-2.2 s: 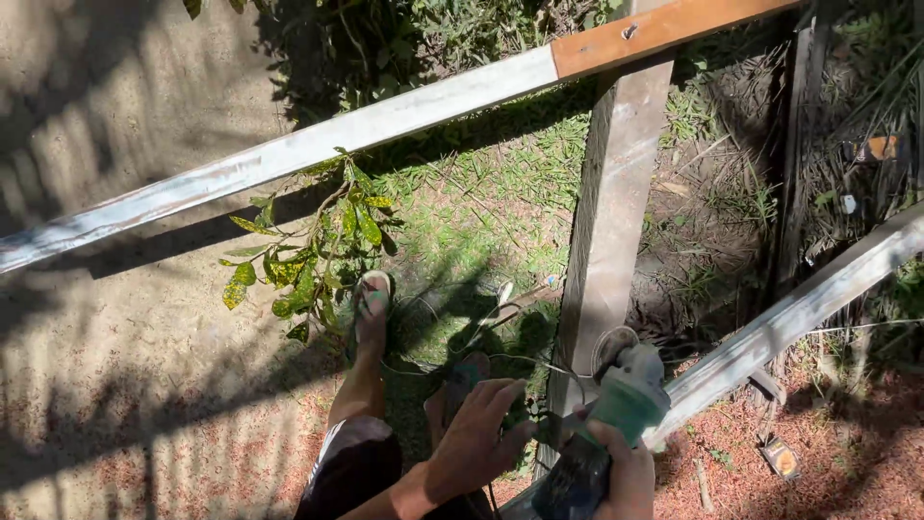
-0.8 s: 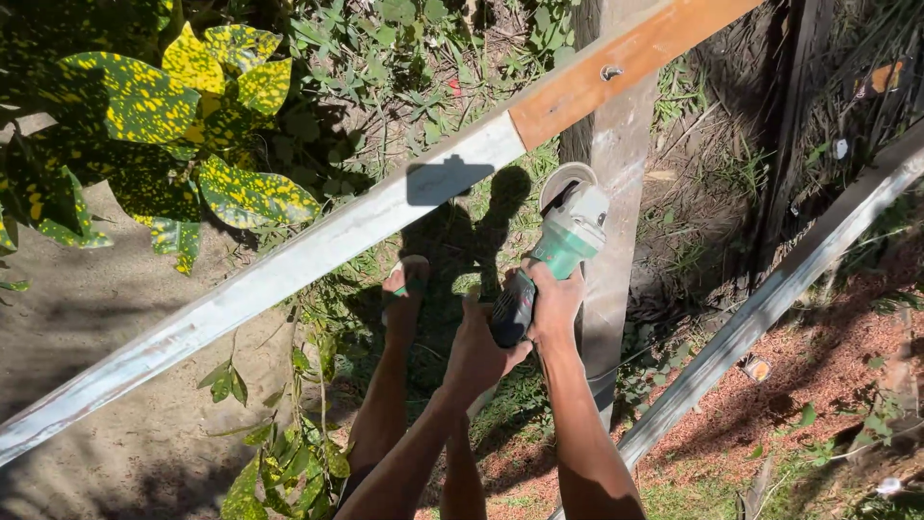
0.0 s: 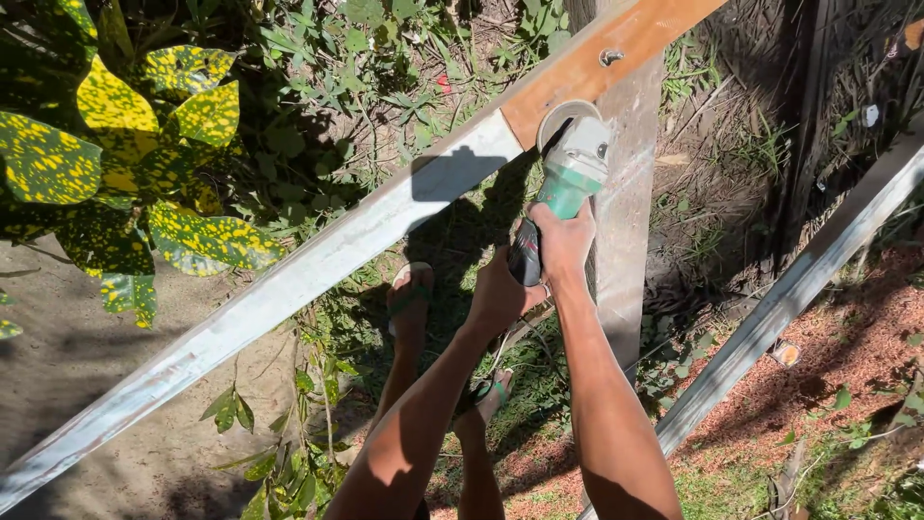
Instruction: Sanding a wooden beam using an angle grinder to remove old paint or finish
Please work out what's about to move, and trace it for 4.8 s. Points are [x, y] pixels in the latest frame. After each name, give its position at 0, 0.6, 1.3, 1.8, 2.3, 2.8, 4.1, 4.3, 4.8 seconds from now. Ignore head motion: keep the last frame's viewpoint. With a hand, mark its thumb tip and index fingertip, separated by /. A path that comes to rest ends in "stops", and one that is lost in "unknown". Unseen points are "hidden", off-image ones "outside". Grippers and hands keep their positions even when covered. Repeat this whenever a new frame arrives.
green angle grinder: [564, 194] [551, 186] [565, 194] [564, 215] [548, 212] [532, 184] [533, 181] [526, 177] [544, 209]
left hand: [535, 283]/[521, 258] [545, 272]/[523, 255] [572, 276]/[548, 256] [551, 288]/[532, 265] [527, 280]/[511, 253] [518, 256]/[501, 233] [524, 253]/[505, 214] [515, 255]/[499, 218] [525, 275]/[514, 238]
right hand: [522, 207]/[543, 200] [520, 204]/[538, 192] [536, 213]/[557, 201] [524, 234]/[549, 229] [505, 226]/[531, 221] [490, 201]/[518, 192] [488, 201]/[523, 181] [480, 195]/[518, 174] [501, 222]/[536, 206]

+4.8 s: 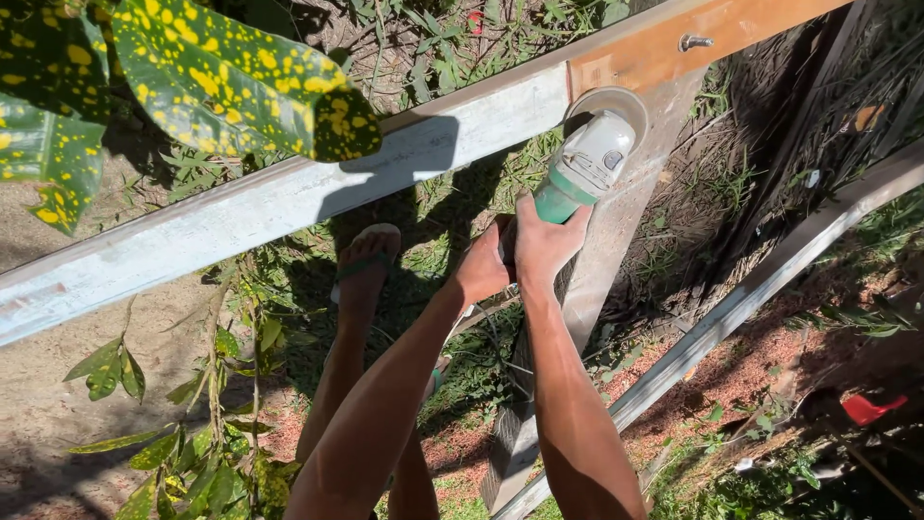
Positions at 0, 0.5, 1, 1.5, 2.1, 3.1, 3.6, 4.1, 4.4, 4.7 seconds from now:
green angle grinder: [569, 192] [528, 239] [517, 228] [526, 213] [524, 198] [524, 184] [528, 204] [528, 231] [517, 221] [515, 211]
left hand: [528, 260]/[521, 218] [527, 326]/[499, 293] [508, 310]/[487, 283] [511, 303]/[492, 272] [515, 292]/[486, 250] [525, 279]/[491, 239] [531, 293]/[493, 249] [527, 319]/[493, 278] [518, 312]/[485, 270] [507, 300]/[480, 257]
right hand: [523, 195]/[565, 186] [493, 269]/[518, 253] [491, 248]/[514, 235] [493, 230]/[519, 225] [505, 212]/[526, 207] [500, 199]/[524, 190] [502, 216]/[526, 207] [513, 241]/[529, 237] [488, 235]/[505, 233] [489, 220]/[505, 221]

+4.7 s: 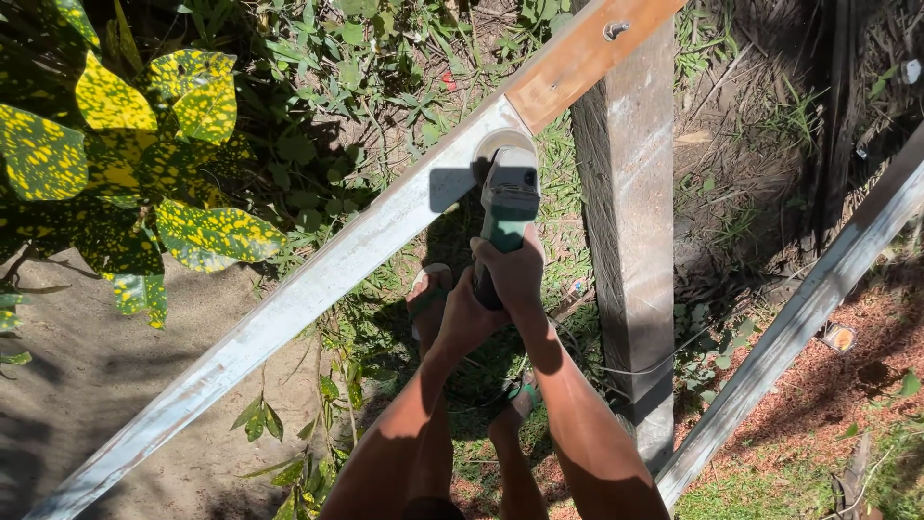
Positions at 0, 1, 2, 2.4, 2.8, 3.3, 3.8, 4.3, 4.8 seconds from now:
green angle grinder: [505, 224] [486, 189] [512, 230] [489, 223] [481, 227] [517, 218] [503, 227] [518, 229] [513, 225]
left hand: [515, 303]/[489, 271] [508, 273]/[482, 244] [519, 315]/[499, 290] [510, 301]/[491, 280] [514, 303]/[495, 286] [540, 299]/[518, 286] [523, 304]/[511, 274] [538, 312]/[529, 285] [555, 295]/[531, 274]
right hand: [483, 238]/[502, 234] [462, 211]/[486, 198] [475, 256]/[504, 238] [460, 250]/[488, 233] [462, 259]/[484, 237] [481, 250]/[502, 231] [480, 256]/[495, 236] [495, 261]/[511, 242] [487, 262]/[503, 241]

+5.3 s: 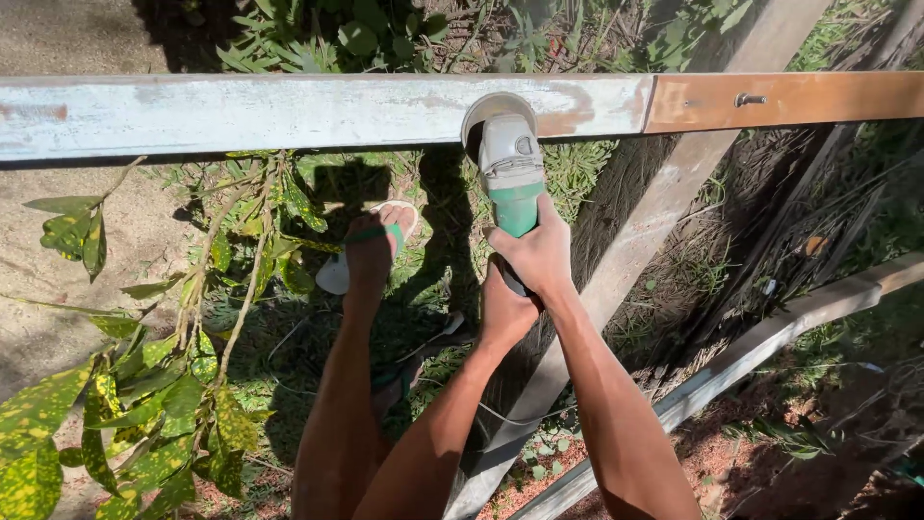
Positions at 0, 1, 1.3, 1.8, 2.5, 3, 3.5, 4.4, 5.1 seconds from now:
green angle grinder: [514, 196] [607, 200] [602, 176] [603, 176] [457, 173] [399, 191] [498, 214] [379, 207] [170, 207]
leafy branch with yellow-speckled leaves: [176, 332] [176, 332] [176, 332] [176, 332] [176, 332] [176, 332] [176, 332] [213, 283] [199, 286]
left hand: [545, 290]/[524, 259] [543, 292]/[545, 265] [543, 272]/[540, 248] [545, 274]/[546, 250] [472, 285]/[465, 251] [450, 286]/[427, 265] [401, 240]/[382, 205] [229, 305]/[204, 282] [225, 330]/[207, 308]
right hand: [500, 229]/[526, 213] [559, 204]/[580, 205] [555, 180]/[576, 180] [550, 182]/[574, 182] [420, 208]/[454, 190] [374, 228]/[404, 205] [459, 232]/[483, 217] [341, 227]/[369, 213] [147, 240]/[174, 213]

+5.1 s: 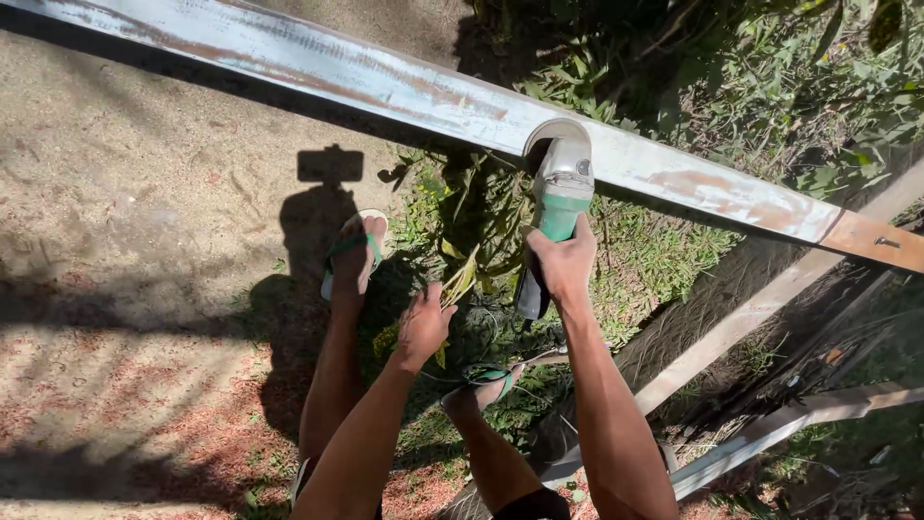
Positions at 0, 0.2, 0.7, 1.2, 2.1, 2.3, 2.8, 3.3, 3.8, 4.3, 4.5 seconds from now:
green angle grinder: [557, 214] [519, 204] [522, 193] [659, 230] [607, 211] [546, 188] [377, 157] [568, 226] [698, 338] [648, 510] [633, 509]
leafy branch with yellow-speckled leaves: [462, 267] [453, 262] [460, 258] [490, 256] [485, 257] [473, 262] [470, 278] [478, 287] [536, 309] stops
left hand: [456, 307]/[438, 285] [453, 308]/[437, 283] [444, 315]/[424, 299] [452, 320]/[430, 302] [459, 332]/[432, 304] [459, 341]/[428, 309] [436, 367]/[410, 327] [442, 374]/[419, 337] [405, 197]/[356, 114] [351, 133]/[350, 69] [344, 135]/[344, 82]
right hand: [527, 232]/[549, 217] [491, 228]/[514, 211] [490, 216]/[514, 203] [625, 242]/[646, 235] [576, 227]/[597, 217] [518, 211]/[540, 192] [356, 186]/[383, 151] [538, 246]/[559, 234] [660, 333]/[674, 333] [616, 492]/[628, 499] [603, 489]/[610, 482]

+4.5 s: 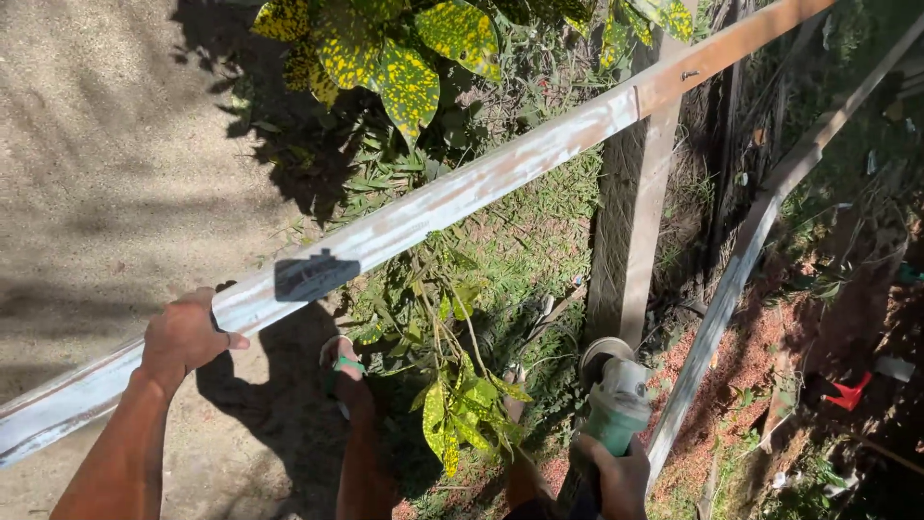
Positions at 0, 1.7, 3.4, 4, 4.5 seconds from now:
green angle grinder: [608, 433] [621, 358] hidden hidden outside
left hand: [243, 345]/[214, 310] [220, 326]/[211, 305] unknown
right hand: [577, 438]/[586, 424] [566, 393]/[568, 370] unknown

